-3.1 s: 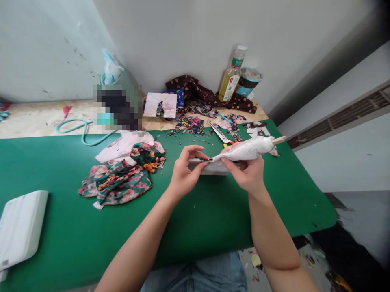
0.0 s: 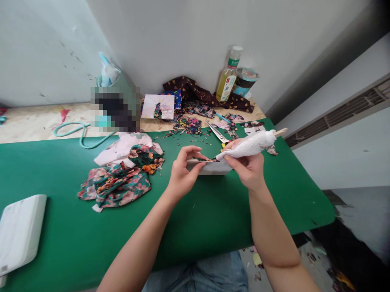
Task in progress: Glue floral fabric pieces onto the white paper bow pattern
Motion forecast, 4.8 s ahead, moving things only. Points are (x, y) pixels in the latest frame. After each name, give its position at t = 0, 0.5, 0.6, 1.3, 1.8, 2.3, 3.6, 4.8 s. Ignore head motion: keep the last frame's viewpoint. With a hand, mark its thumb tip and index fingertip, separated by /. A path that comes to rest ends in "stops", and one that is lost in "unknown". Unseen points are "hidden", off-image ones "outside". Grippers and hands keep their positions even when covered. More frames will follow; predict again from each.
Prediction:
pointed craft tool wrapped in white tissue: (251, 145) (246, 149) (245, 149) (244, 151) stops
right hand: (225, 157)/(227, 154) (220, 160)/(224, 154) stops

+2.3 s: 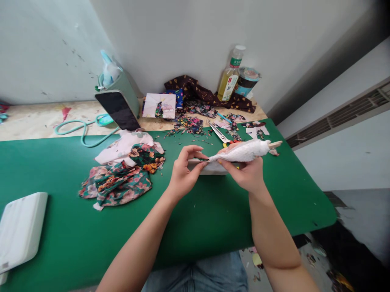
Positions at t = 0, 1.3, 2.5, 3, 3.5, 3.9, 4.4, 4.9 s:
pointed craft tool wrapped in white tissue: (244, 152) (244, 152) (244, 152) (256, 145) (253, 144) (249, 145) stops
right hand: (219, 161)/(223, 156) (218, 161)/(223, 156) (219, 161)/(223, 155) (229, 152)/(236, 146) (227, 153)/(231, 148) (224, 153)/(227, 149) stops

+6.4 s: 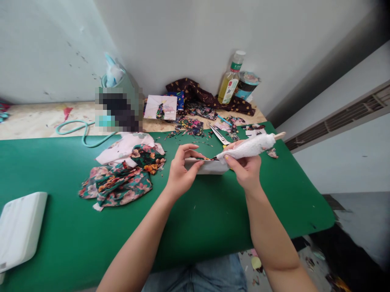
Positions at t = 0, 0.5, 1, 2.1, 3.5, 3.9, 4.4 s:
square bow pattern card with floral fabric: (207, 165) (207, 166) (207, 159) (205, 144) (194, 134) stops
pointed craft tool wrapped in white tissue: (250, 147) (249, 150) (269, 142) (247, 141) (222, 171) (221, 171) (219, 165)
left hand: (202, 161)/(197, 148) (203, 161)/(197, 149) (201, 159)/(193, 148) (193, 160)/(192, 142) (194, 152)/(183, 144) (195, 152)/(181, 142) (198, 153)/(184, 142)
right hand: (225, 156)/(229, 152) (223, 159)/(227, 155) (260, 143)/(262, 138) (230, 144)/(234, 141) (214, 165)/(209, 153) (212, 164)/(208, 154) (211, 157)/(212, 155)

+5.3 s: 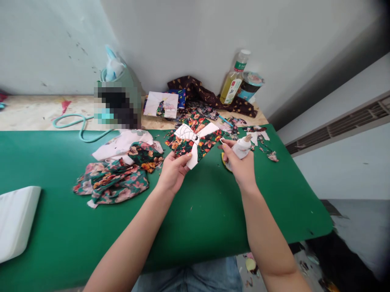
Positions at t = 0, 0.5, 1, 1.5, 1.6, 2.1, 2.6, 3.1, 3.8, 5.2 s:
square bow pattern card with floral fabric: (194, 140) (202, 152) (193, 166) (191, 163) stops
pointed craft tool wrapped in white tissue: (241, 147) (246, 145) (248, 148) (243, 148) (242, 147) (238, 147) (226, 154) (229, 157) (227, 165) (224, 166)
left hand: (195, 154)/(187, 150) (187, 149)/(184, 144) (185, 158)/(173, 143) (181, 156)/(168, 140) (181, 156)/(168, 140) (179, 155)/(167, 141) (178, 155)/(170, 143) (195, 170)/(197, 159) (202, 187)/(207, 175) (200, 184)/(206, 170)
right hand: (224, 144)/(222, 142) (225, 146)/(226, 145) (249, 133)/(236, 150) (227, 147)/(232, 144) (227, 146)/(230, 144) (223, 147)/(225, 144) (211, 152)/(216, 150) (214, 158)/(218, 155) (211, 164)/(214, 164) (208, 164)/(216, 167)

